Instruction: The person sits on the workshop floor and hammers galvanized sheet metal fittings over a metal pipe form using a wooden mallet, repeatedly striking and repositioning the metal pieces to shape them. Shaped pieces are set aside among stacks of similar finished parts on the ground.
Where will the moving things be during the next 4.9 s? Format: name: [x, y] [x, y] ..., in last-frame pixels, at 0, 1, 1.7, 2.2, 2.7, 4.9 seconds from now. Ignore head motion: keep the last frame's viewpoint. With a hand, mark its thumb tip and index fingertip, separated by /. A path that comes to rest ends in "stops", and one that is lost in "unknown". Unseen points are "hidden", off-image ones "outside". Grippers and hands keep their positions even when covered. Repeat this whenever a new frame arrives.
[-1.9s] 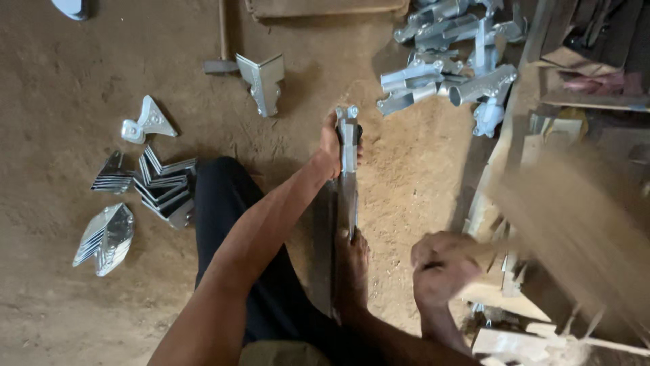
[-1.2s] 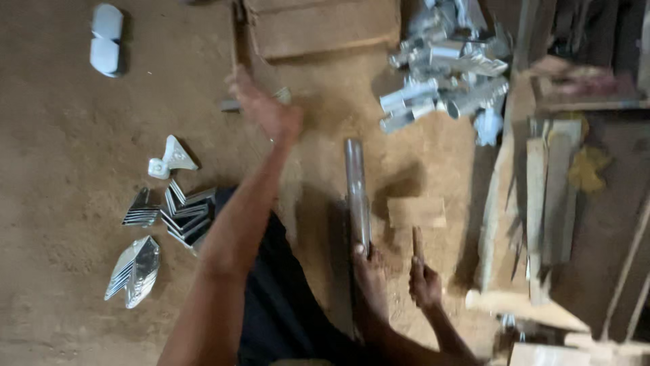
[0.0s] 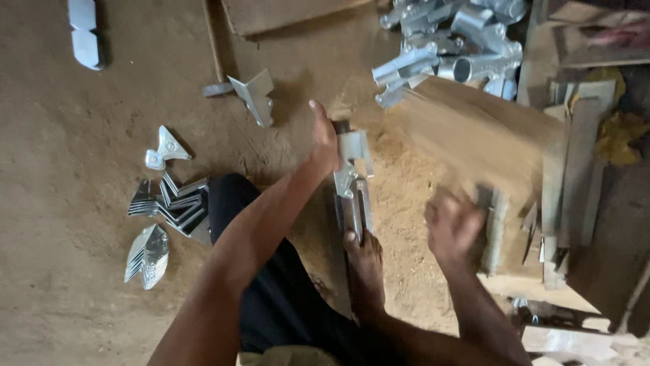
wooden mallet: [477, 147] [466, 118] [454, 195] [455, 176] [481, 180] [503, 176]
galvanized sheet metal fitting: [351, 163] [350, 155] [336, 106] [356, 137] [352, 138] [350, 141]
left hand: [313, 102]/[343, 116] [326, 90]/[377, 113] [362, 160]/[357, 112] [325, 116]/[321, 122] [314, 120]/[330, 136] [321, 123]/[340, 136]
right hand: [445, 197]/[435, 198] [425, 178]/[418, 187] [445, 228]/[433, 249] [448, 225]/[438, 240] [460, 225]/[442, 231] [447, 230]/[439, 230]

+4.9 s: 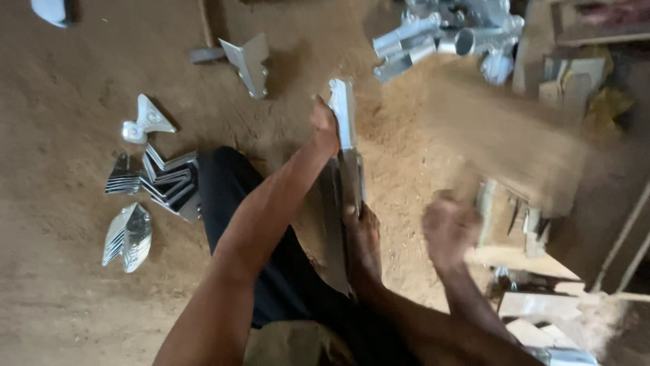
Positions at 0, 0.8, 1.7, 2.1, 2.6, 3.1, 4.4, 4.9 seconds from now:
wooden mallet: [498, 147] [429, 156] [395, 139] [415, 174] [423, 169] [538, 227] [429, 97] [427, 155]
galvanized sheet metal fitting: [247, 64] [247, 64] [247, 64] [247, 64] [298, 137] [348, 141] [344, 127] [337, 140]
left hand: [314, 94]/[333, 110] [316, 88]/[365, 107] [319, 74]/[352, 91] [329, 3]/outside [302, 123]/[298, 99] [305, 75]/[319, 95] [313, 52]/[371, 77] [360, 105]/[342, 81]
right hand: [441, 202]/[433, 203] [414, 202]/[405, 217] [389, 189]/[391, 199] [409, 208]/[405, 227] [413, 207]/[410, 214] [445, 201]/[435, 192] [436, 156]/[419, 162] [423, 189]/[413, 209]

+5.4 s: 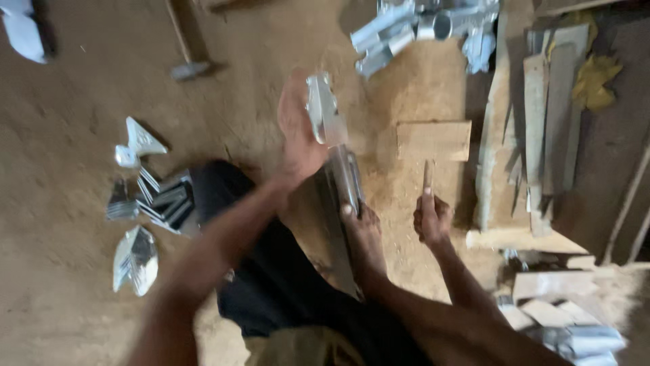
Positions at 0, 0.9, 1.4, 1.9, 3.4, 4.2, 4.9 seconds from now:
wooden mallet: [433, 151] [484, 148] [403, 130] [448, 134] [456, 137] [467, 127] [367, 132]
left hand: [321, 112]/[312, 79] [292, 93]/[308, 109] [303, 88]/[342, 99] [305, 84]/[343, 93] [305, 94]/[320, 105] [307, 87]/[348, 103] [307, 82]/[341, 92]
right hand: [428, 188]/[422, 209] [442, 196]/[435, 204] [408, 185]/[404, 193] [403, 171]/[396, 181] [414, 200]/[407, 201] [434, 195]/[430, 190] [382, 181]/[386, 191]

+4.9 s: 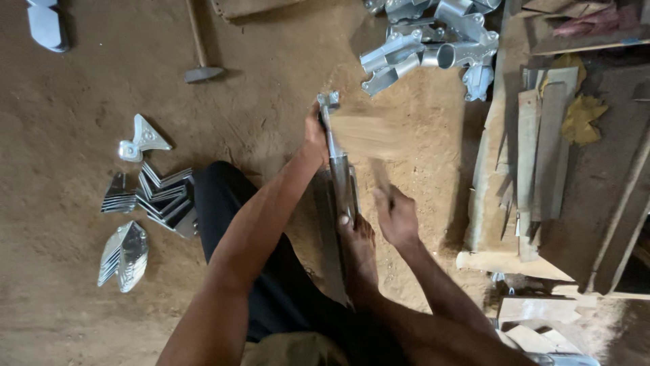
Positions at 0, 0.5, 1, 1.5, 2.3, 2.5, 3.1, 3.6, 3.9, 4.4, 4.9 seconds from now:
wooden mallet: [370, 147] [409, 193] [407, 192] [407, 190] [411, 193] [412, 196] [414, 190] [302, 128] [331, 140] [432, 128] [408, 127]
stack of V-bent metal blanks: [166, 198] [166, 198] [167, 204] [162, 213] [264, 89] [266, 77] [267, 85] [268, 90] [269, 97] stops
galvanized sheet metal fitting: hidden hidden hidden hidden hidden hidden hidden hidden [260, 141] [341, 162] [337, 158]
left hand: [315, 96]/[347, 108] [328, 12]/outside [193, 197]/[169, 178] [188, 232]/[161, 197] [285, 118]/[261, 69] [292, 121]/[248, 69] [282, 141]/[234, 106] [280, 144]/[237, 116] [274, 144]/[223, 118] [335, 117]/[325, 117] [296, 86]/[312, 106]
right hand: [381, 195]/[383, 205] [407, 223]/[401, 239] [404, 222]/[400, 235] [404, 221]/[399, 234] [406, 224]/[400, 236] [405, 225]/[400, 237] [410, 230]/[413, 239] [326, 180]/[336, 166] [353, 198]/[360, 187] [432, 194]/[428, 194] [407, 180]/[402, 187]

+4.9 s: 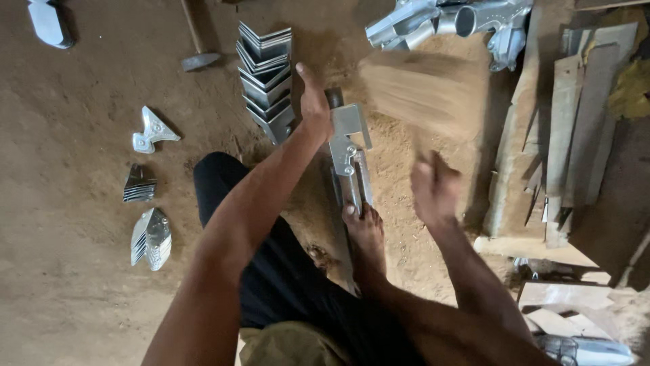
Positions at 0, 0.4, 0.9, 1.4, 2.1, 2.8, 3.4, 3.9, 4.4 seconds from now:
wooden mallet: [421, 105] [448, 93] [480, 141] [465, 81] [460, 160] [598, 276] [450, 137] [420, 143] [478, 135]
galvanized sheet metal fitting: [348, 138] [344, 133] [344, 125] [347, 119] [343, 110] stops
left hand: [299, 64]/[320, 81] [299, 60]/[339, 82] [304, 51]/[365, 69] [306, 38]/[379, 57] [340, 136]/[361, 99] [309, 91]/[323, 98] [315, 82]/[351, 95] [320, 79]/[362, 94] [303, 89]/[356, 97]
right hand: [420, 164]/[414, 170] [429, 166]/[420, 168] [447, 155]/[434, 160] [426, 148]/[414, 162] [449, 200]/[434, 219] [474, 250]/[461, 251] [422, 202]/[418, 200] [416, 182]/[414, 185] [442, 200]/[435, 203]

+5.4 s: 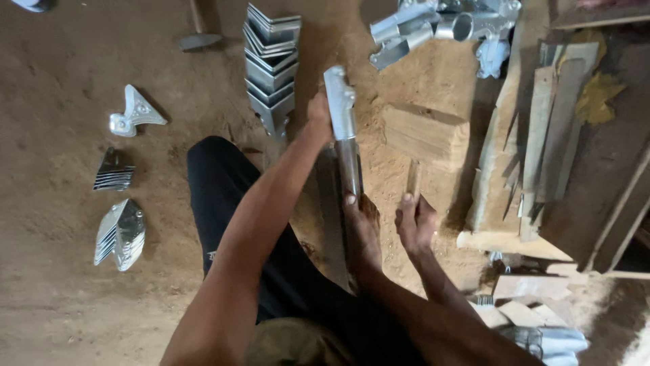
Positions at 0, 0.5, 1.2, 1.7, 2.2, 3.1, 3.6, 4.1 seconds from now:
wooden mallet: [424, 146] [403, 138] [373, 125] [394, 175] [410, 161] [515, 154] [391, 96] [532, 133]
galvanized sheet metal fitting: [340, 103] [340, 106] [339, 106] [462, 198] [444, 214] stops
galvanized sheet metal fitting: hidden hidden hidden hidden [279, 129] [341, 131] [337, 126] [342, 120]
left hand: [323, 78]/[347, 84] [314, 80]/[356, 99] [323, 80]/[354, 97] [378, 112]/[360, 74] [295, 125]/[251, 92] [298, 55]/[327, 79] [304, 48]/[355, 73] [309, 43]/[370, 69]
right hand: [410, 195]/[403, 210] [570, 275]/[546, 264] [394, 185]/[388, 197] [385, 206]/[386, 222] [399, 205]/[399, 216] [438, 160]/[422, 156] [407, 149]/[405, 162] [430, 150]/[414, 154]

